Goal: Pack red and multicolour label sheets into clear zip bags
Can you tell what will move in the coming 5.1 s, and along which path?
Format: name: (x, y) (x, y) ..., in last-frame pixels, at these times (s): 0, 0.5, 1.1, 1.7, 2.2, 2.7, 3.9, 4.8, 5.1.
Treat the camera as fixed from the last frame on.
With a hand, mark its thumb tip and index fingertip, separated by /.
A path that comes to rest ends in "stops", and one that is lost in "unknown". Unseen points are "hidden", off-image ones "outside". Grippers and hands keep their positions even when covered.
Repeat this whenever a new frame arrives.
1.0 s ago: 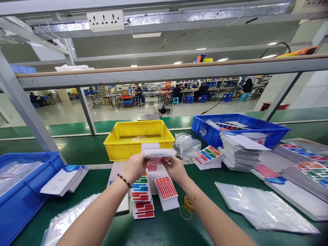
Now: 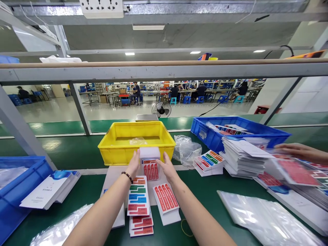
white and blue booklet: (117, 213) (117, 213) (117, 213) (117, 213) (117, 213) (117, 213) (109, 209) outside outside
left hand: (140, 151)/(140, 149) (78, 217)/(74, 231) outside (137, 232)/(134, 244) (135, 241)/outside (129, 239)/(132, 240) outside outside outside
right hand: (158, 159)/(162, 151) (166, 202)/(162, 200) outside/(120, 243) (137, 242)/outside (142, 229)/outside (142, 244)/outside (114, 221)/(112, 223) (141, 212)/(137, 208) (142, 214)/(138, 202)

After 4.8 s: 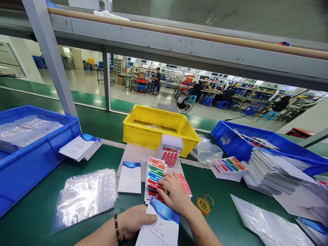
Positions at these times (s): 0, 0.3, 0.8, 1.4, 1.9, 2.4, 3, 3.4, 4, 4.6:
clear zip bag: hidden hidden hidden (191, 223) (191, 223) (191, 223) (191, 223) (164, 230) (170, 231) (166, 229)
white and blue booklet: (159, 226) (159, 228) (155, 227) (170, 227) (167, 218) (171, 221) (172, 229) (177, 198) (176, 211) hidden
multicolour label sheet: (156, 174) (156, 175) (156, 195) (154, 217) (152, 210) (156, 238) (157, 245) hidden hidden hidden
red label sheet: (184, 184) (184, 184) (184, 184) (178, 183) (180, 183) (156, 211) (158, 217) (172, 188) (167, 200) (158, 241)
left hand: (160, 221)/(165, 225) (160, 220)/(165, 225) (150, 187)/(164, 199) (160, 199)/(160, 201) (152, 190)/(156, 194) (159, 203)/(161, 203) (164, 212)/(166, 214) (157, 214)/(158, 220) (162, 216)/(162, 223) (160, 206)/(158, 213)
right hand: (160, 188)/(157, 184) (161, 190)/(159, 179) (171, 211)/(163, 207) (182, 180)/(186, 183) (188, 181)/(185, 179) (169, 197)/(165, 197) (170, 198)/(171, 187) (186, 185)/(185, 185) (180, 189)/(179, 187) (166, 209)/(165, 211)

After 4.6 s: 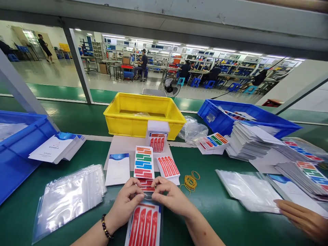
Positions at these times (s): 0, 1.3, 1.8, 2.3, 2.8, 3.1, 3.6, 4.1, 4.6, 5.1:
clear zip bag: hidden hidden hidden (69, 200) (65, 209) (130, 207) (127, 203) (144, 202) (145, 217) (146, 220)
left hand: (145, 193)/(145, 200) (143, 198)/(144, 189) outside/(169, 224) (111, 200)/(111, 210) (82, 203)/(76, 218) (131, 202)/(126, 215) (146, 189)/(138, 201) (141, 191)/(133, 202) (138, 201)/(142, 204) (141, 217)/(142, 223)
right hand: (152, 195)/(152, 197) (154, 186)/(153, 188) (161, 175)/(159, 181) (159, 177)/(158, 183) (153, 184)/(151, 191) (139, 205)/(132, 189) (143, 198)/(143, 203) (145, 192)/(145, 192) (148, 200)/(144, 208) (134, 186)/(130, 188)

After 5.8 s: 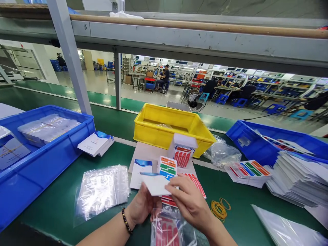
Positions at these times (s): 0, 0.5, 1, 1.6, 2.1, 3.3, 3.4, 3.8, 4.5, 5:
white and blue booklet: (156, 184) (169, 216) (168, 214) (180, 223) (181, 225) (183, 223) (183, 224) (185, 227) (188, 211) (188, 213)
multicolour label sheet: (168, 169) (167, 172) (174, 173) (167, 205) (167, 207) (168, 227) (168, 229) (170, 236) hidden hidden
red label sheet: (196, 183) (196, 183) (196, 183) (192, 182) (192, 183) (168, 205) (168, 206) (172, 212) (180, 194) (180, 197)
left hand: (148, 183)/(171, 193) (170, 217)/(177, 215) (165, 191)/(174, 200) (168, 192)/(171, 198) (170, 193)/(172, 199) (172, 199)/(174, 201) (173, 201)/(175, 203) (177, 210)/(178, 211) (173, 214)/(173, 221) (173, 215)/(174, 224)
right hand: (173, 194)/(164, 190) (170, 189)/(168, 173) (188, 188)/(179, 184) (192, 182)/(197, 183) (189, 186)/(196, 190) (177, 196)/(179, 200) (181, 194)/(179, 192) (183, 197)/(179, 194) (193, 186)/(191, 186) (192, 188)/(189, 186)

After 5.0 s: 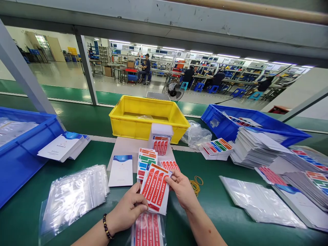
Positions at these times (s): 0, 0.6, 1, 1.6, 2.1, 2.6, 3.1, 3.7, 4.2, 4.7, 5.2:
white and blue booklet: (164, 200) (164, 199) (158, 210) hidden hidden hidden hidden hidden hidden hidden hidden
red label sheet: (155, 187) (155, 186) (147, 200) (148, 226) (148, 229) (148, 232) (149, 227) stops
clear zip bag: hidden hidden hidden hidden hidden hidden hidden (74, 200) (74, 204) (140, 209) (129, 205)
left hand: (148, 206)/(149, 214) (147, 205)/(148, 212) (146, 195)/(146, 202) (146, 196)/(140, 192) (145, 196)/(139, 200) (145, 201)/(144, 203) outside/(171, 224) (110, 200)/(110, 211) (90, 203)/(87, 215) (149, 191)/(144, 203) (147, 190)/(141, 200)
right hand: (165, 176)/(165, 174) (165, 176)/(165, 174) (154, 187)/(152, 182) (156, 200)/(150, 193) (153, 197)/(155, 200) (150, 201)/(149, 204) (161, 180)/(157, 183) (160, 184)/(158, 187) (156, 189)/(153, 196) (148, 200)/(139, 190) (145, 204)/(142, 200)

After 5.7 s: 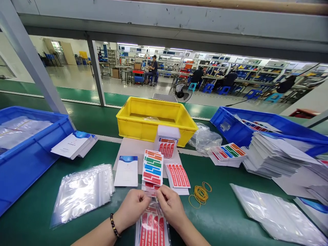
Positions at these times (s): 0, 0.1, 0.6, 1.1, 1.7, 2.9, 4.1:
clear zip bag: (151, 207) (150, 207) (153, 218) (150, 225) (176, 222) stops
white and blue booklet: (127, 171) (127, 171) (127, 171) (127, 171) (132, 174) (141, 212) (165, 207)
multicolour label sheet: (153, 167) (153, 167) (153, 167) (153, 167) (153, 167) (157, 204) (150, 199)
red label sheet: (178, 176) (178, 176) (178, 176) (178, 176) (178, 176) (178, 176) (172, 180)
left hand: (150, 197)/(142, 205) (149, 193)/(141, 202) (150, 208)/(149, 211) (153, 224)/(149, 230) (128, 181)/(153, 191) (149, 186)/(159, 192) (146, 182)/(155, 189)
right hand: (155, 192)/(157, 200) (151, 202)/(151, 196) (158, 208)/(162, 218) (138, 189)/(134, 184) (146, 180)/(136, 177) (161, 178)/(162, 181) (179, 173)/(179, 172)

